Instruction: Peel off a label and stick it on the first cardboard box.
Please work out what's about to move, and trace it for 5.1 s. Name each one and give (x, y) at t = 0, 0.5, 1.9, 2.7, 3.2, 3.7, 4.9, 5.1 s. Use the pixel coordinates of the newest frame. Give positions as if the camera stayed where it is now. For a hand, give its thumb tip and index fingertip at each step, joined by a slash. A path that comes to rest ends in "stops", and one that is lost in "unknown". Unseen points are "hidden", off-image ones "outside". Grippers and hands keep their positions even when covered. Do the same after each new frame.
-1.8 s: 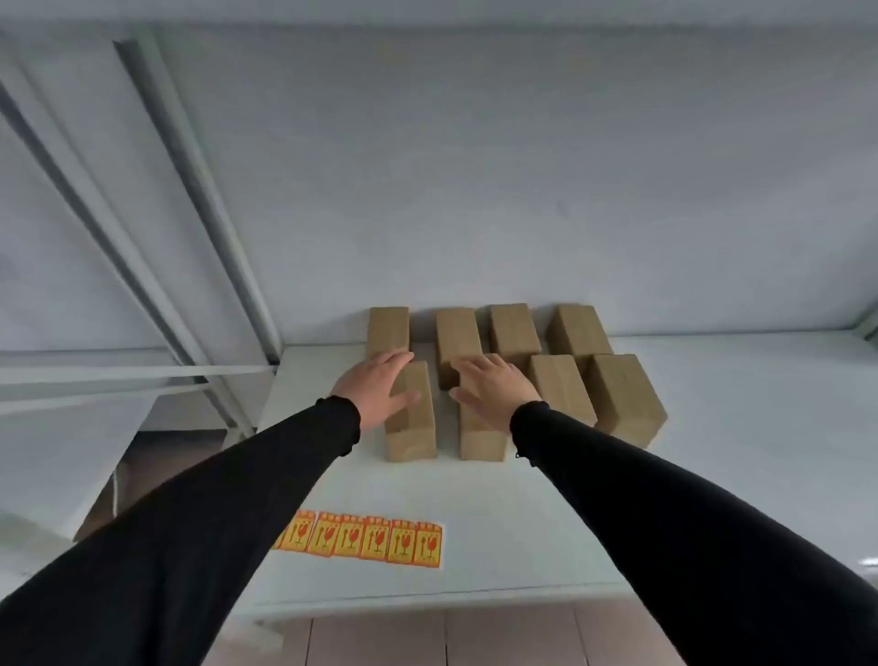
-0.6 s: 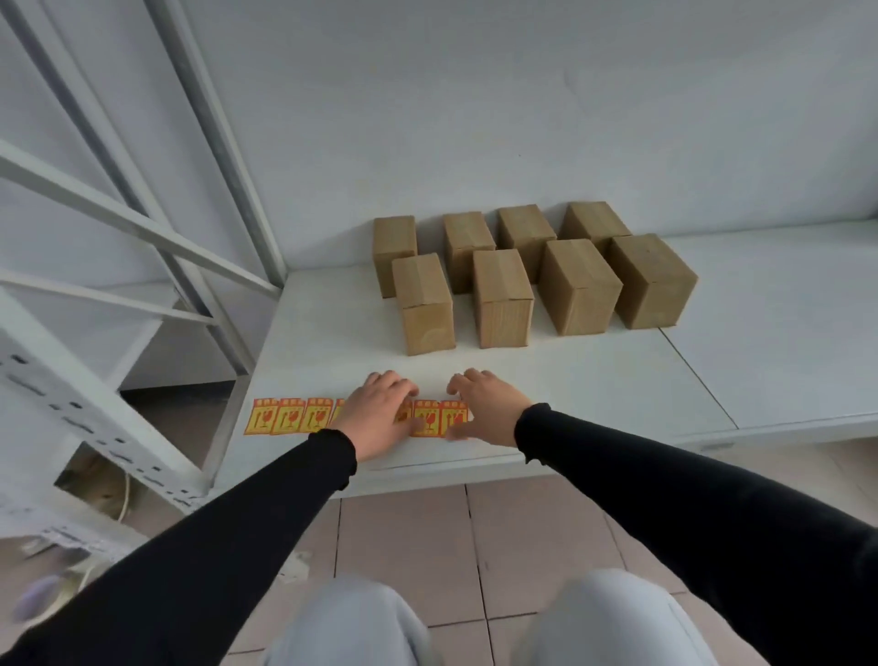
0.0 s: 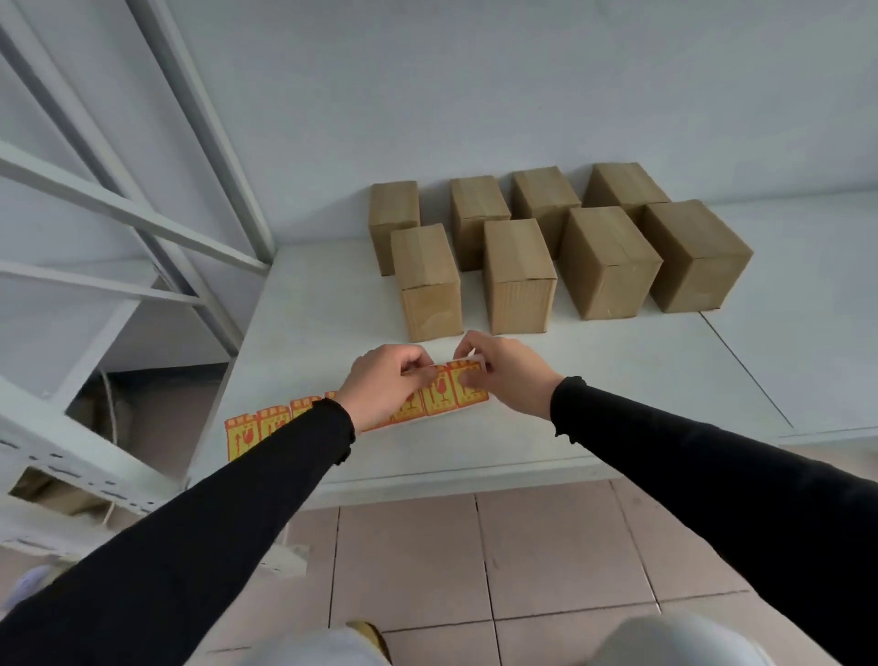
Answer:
strip of fragile labels on white backing: (370, 408) (392, 402) (349, 367) (352, 347) (352, 383) stops
red and yellow fragile label: (471, 382) (487, 359) (451, 244) (425, 252) (425, 253) (422, 252) stops
red and yellow fragile label: (438, 390) (455, 369) (417, 347) (424, 354) (421, 386) stops
red and yellow fragile label: (409, 405) (425, 384) hidden hidden (390, 388) stops
red and yellow fragile label: hidden (395, 403) hidden hidden hidden (360, 387) stops
red and yellow fragile label: hidden hidden (309, 358) (318, 333) (321, 354) stops
left hand: (437, 369)/(435, 382) (453, 350)/(453, 358) (416, 313)/(413, 331) (427, 318)/(423, 336) (429, 332)/(416, 335) (418, 247)/(391, 245) (409, 234)/(417, 257) (411, 244)/(410, 261)
right hand: (459, 372)/(463, 365) (492, 343)/(509, 332) (460, 221)/(460, 231) (425, 230)/(428, 234) (426, 233)/(430, 238) (425, 232)/(428, 238) (421, 243)/(430, 225) (423, 256)/(432, 229)

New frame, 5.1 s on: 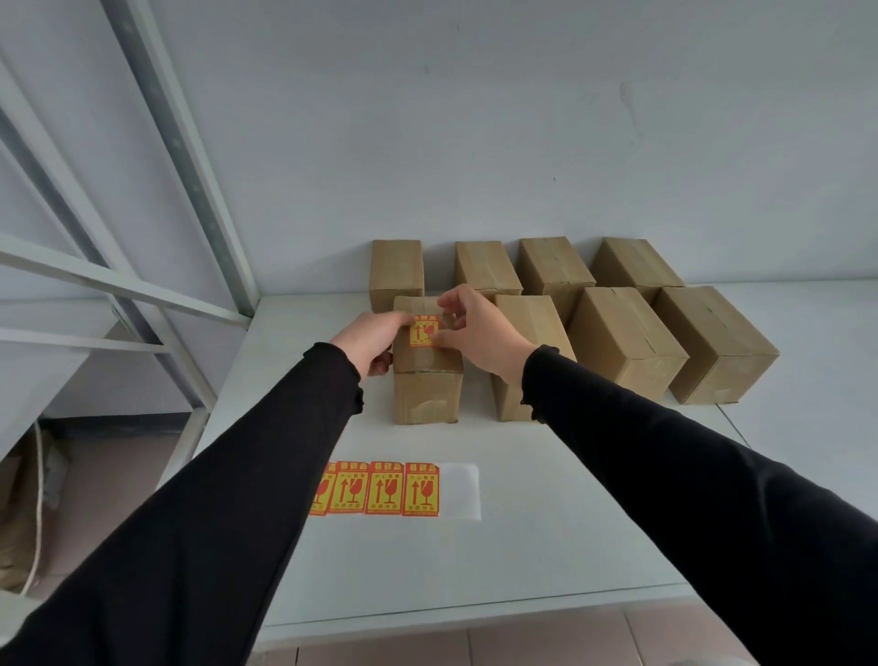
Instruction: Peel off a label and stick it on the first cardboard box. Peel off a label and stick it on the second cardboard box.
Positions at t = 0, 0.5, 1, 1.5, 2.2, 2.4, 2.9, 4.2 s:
strip of fragile labels on white backing: (338, 489) (338, 489) (352, 528) (392, 518) (397, 507) (390, 514) (442, 524) (442, 524)
red and yellow fragile label: (421, 489) (421, 489) (437, 486) (478, 463) (487, 445) (488, 434) (574, 340) (537, 326)
red and yellow fragile label: (386, 488) (386, 488) (402, 501) (444, 481) (446, 468) (437, 483) (444, 506) (444, 506)
red and yellow fragile label: (350, 488) (350, 488) (366, 527) (409, 504) (411, 492) (402, 503) (413, 515) (413, 515)
red and yellow fragile label: (322, 492) (341, 509) (358, 525) (376, 542) (377, 526) (370, 528) hidden hidden
left hand: (416, 317)/(414, 335) (395, 373)/(384, 369) (416, 469)/(406, 478) (458, 448)/(460, 456) (455, 434)/(461, 437) (450, 450)/(451, 451) (508, 392)/(508, 377) (530, 333)/(515, 327)
right hand: (430, 332)/(440, 301) (459, 361)/(453, 355) (476, 456)/(476, 457) (483, 426)/(484, 421) (492, 414)/(488, 420) (506, 409)/(502, 413) (588, 320)/(587, 322) (540, 302)/(539, 306)

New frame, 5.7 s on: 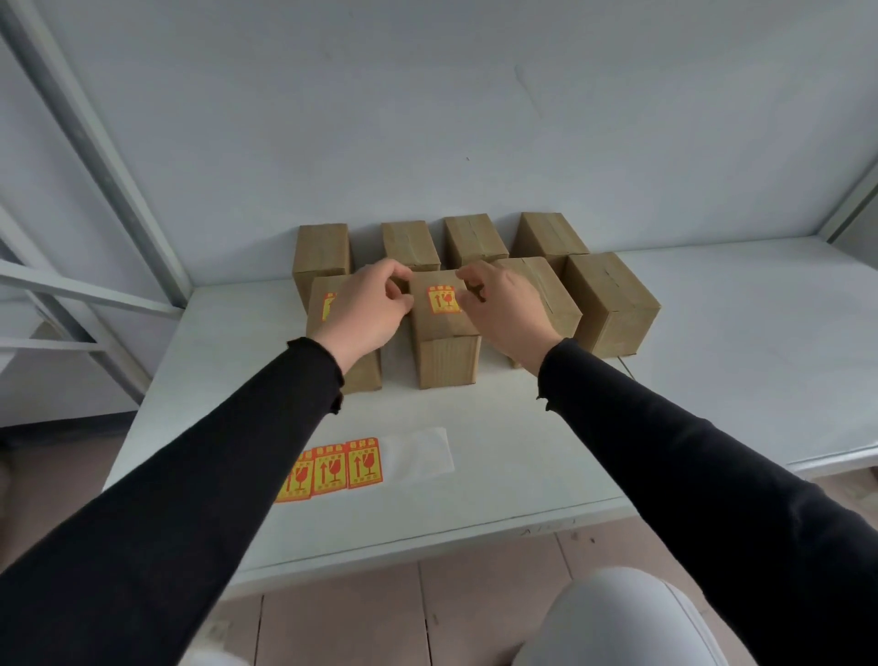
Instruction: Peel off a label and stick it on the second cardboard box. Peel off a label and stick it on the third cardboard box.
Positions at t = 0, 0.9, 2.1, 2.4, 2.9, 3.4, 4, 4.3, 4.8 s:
strip of fragile labels on white backing: (324, 471) (325, 486) (449, 459) stops
red and yellow fragile label: (364, 463) (369, 461) (438, 393) (500, 342) (558, 255) (541, 273) (539, 284) stops
left hand: (409, 292)/(413, 274) (357, 443)/(350, 452) (374, 408)/(375, 406) (492, 362)/(483, 371) (542, 274)/(543, 281) (526, 292)/(530, 289) (530, 300)/(530, 292) (532, 300)/(533, 295) (539, 294)/(521, 284)
right hand: (461, 289)/(459, 270) (394, 448)/(393, 436) (461, 365)/(461, 374) (527, 316)/(525, 324) (576, 230)/(572, 234) (549, 254)/(548, 257) (544, 263)/(544, 266) (547, 265)/(543, 269) (561, 261)/(551, 259)

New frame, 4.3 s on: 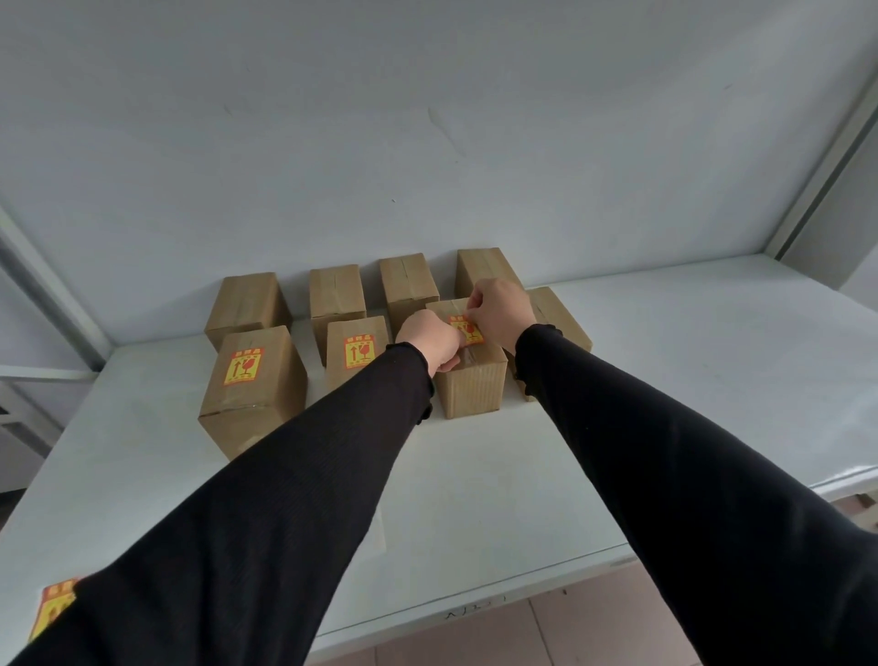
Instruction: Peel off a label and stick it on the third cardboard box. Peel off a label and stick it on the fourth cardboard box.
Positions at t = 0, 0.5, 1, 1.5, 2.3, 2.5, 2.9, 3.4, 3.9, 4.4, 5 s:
strip of fragile labels on white backing: (372, 536) (372, 536) (372, 536) (372, 536) (267, 543) (283, 527) (300, 513) (302, 519) (296, 518) (415, 488) (415, 488)
red and yellow fragile label: (242, 563) (242, 563) (242, 563) (242, 563) (271, 550) (294, 525) (294, 521) (299, 525) (316, 504) (358, 447) (547, 302)
red and yellow fragile label: (207, 584) (207, 584) (207, 584) (207, 584) (234, 574) (252, 557) (242, 561) (242, 559) (252, 548) (260, 560) (260, 560)
left hand: (459, 345)/(458, 340) (464, 338)/(448, 328) (457, 336)/(453, 318) (393, 344)/(404, 327) (263, 538)/(266, 523) (286, 518)/(281, 520) (290, 514)/(289, 514) (279, 511)/(284, 507) (278, 507)/(285, 513) (331, 452)/(340, 457) (531, 321)/(529, 327)
right hand: (475, 306)/(472, 310) (489, 301)/(480, 299) (478, 333)/(484, 310) (464, 330)/(458, 314) (320, 502)/(317, 497) (315, 485)/(316, 469) (305, 485)/(308, 482) (310, 488)/(311, 503) (337, 465)/(335, 485) (384, 420)/(384, 430) (569, 281)/(565, 293)

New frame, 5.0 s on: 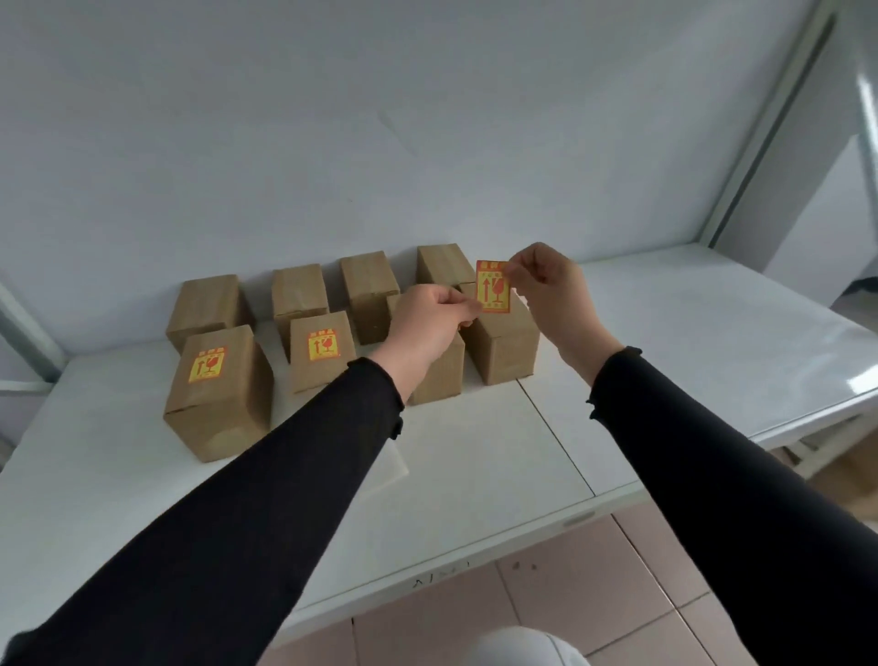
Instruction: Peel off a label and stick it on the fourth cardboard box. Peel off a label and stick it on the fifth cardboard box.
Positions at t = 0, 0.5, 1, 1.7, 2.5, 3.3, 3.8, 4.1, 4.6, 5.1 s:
strip of fragile labels on white backing: (383, 470) (383, 470) (383, 470) (383, 470) (383, 470) (383, 470) (383, 470) (383, 470) (266, 519) (251, 502)
red and yellow fragile label: (492, 287) (501, 292) (500, 303) stops
red and yellow fragile label: (247, 530) (247, 530) (247, 530) (247, 530) (247, 530) (247, 530) (247, 530) (247, 530) (247, 529) (233, 509)
left hand: (480, 305)/(479, 312) (490, 304)/(489, 304) (488, 310)/(481, 307) (492, 310)/(490, 314) (480, 304)/(480, 286) (465, 295)/(466, 278) (244, 414)/(261, 398) (212, 530)/(208, 496) (220, 520)/(227, 525) (214, 495)/(228, 496)
right hand: (512, 268)/(510, 279) (510, 279)/(513, 284) (506, 287)/(511, 292) (504, 291)/(507, 293) (514, 305)/(515, 292) (527, 276)/(509, 269) (316, 372)/(301, 366) (259, 487)/(256, 470) (265, 507)/(268, 486) (239, 495)/(254, 470)

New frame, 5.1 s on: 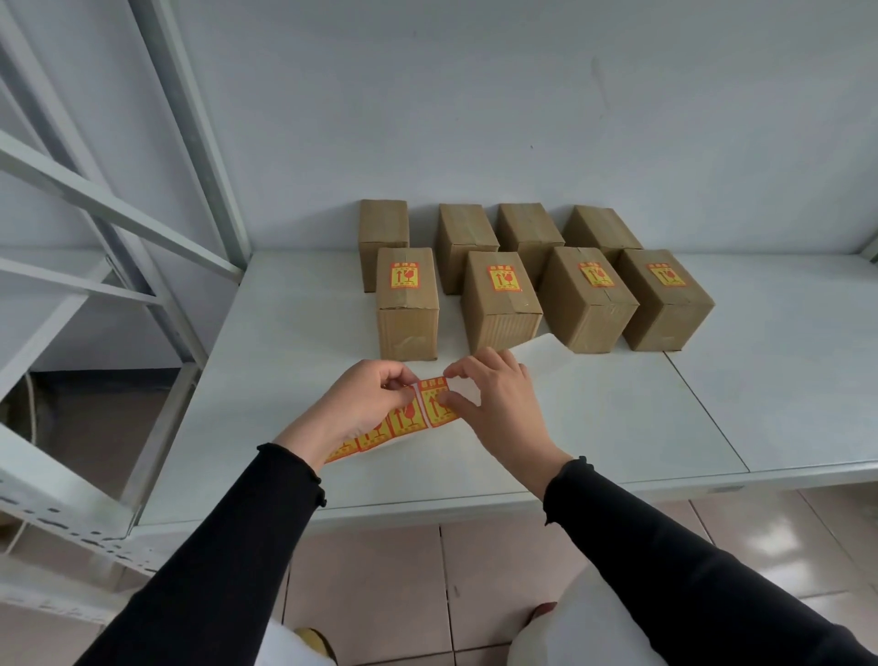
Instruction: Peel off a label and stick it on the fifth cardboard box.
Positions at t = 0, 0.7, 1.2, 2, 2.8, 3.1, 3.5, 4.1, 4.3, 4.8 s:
strip of fragile labels on white backing: (442, 400) (422, 426) (442, 410) stops
red and yellow fragile label: (436, 401) (443, 388) (434, 284) (385, 189) (387, 220) (387, 221) (386, 223) (385, 221) (384, 221) (386, 208)
left hand: (415, 386)/(424, 390) (406, 403)/(409, 406) (426, 305)/(424, 305) (376, 207)/(368, 216) (375, 231)/(366, 230) (374, 230)/(368, 230) (380, 226)/(374, 231) (379, 221)/(378, 208) (373, 221)/(375, 220) (348, 204)/(358, 195)
right hand: (438, 390)/(447, 374) (467, 369)/(469, 374) (460, 262)/(462, 264) (399, 170)/(394, 172) (400, 202)/(398, 206) (400, 202)/(399, 208) (405, 205)/(403, 205) (399, 219)/(402, 208) (399, 220)/(399, 209) (431, 194)/(423, 179)

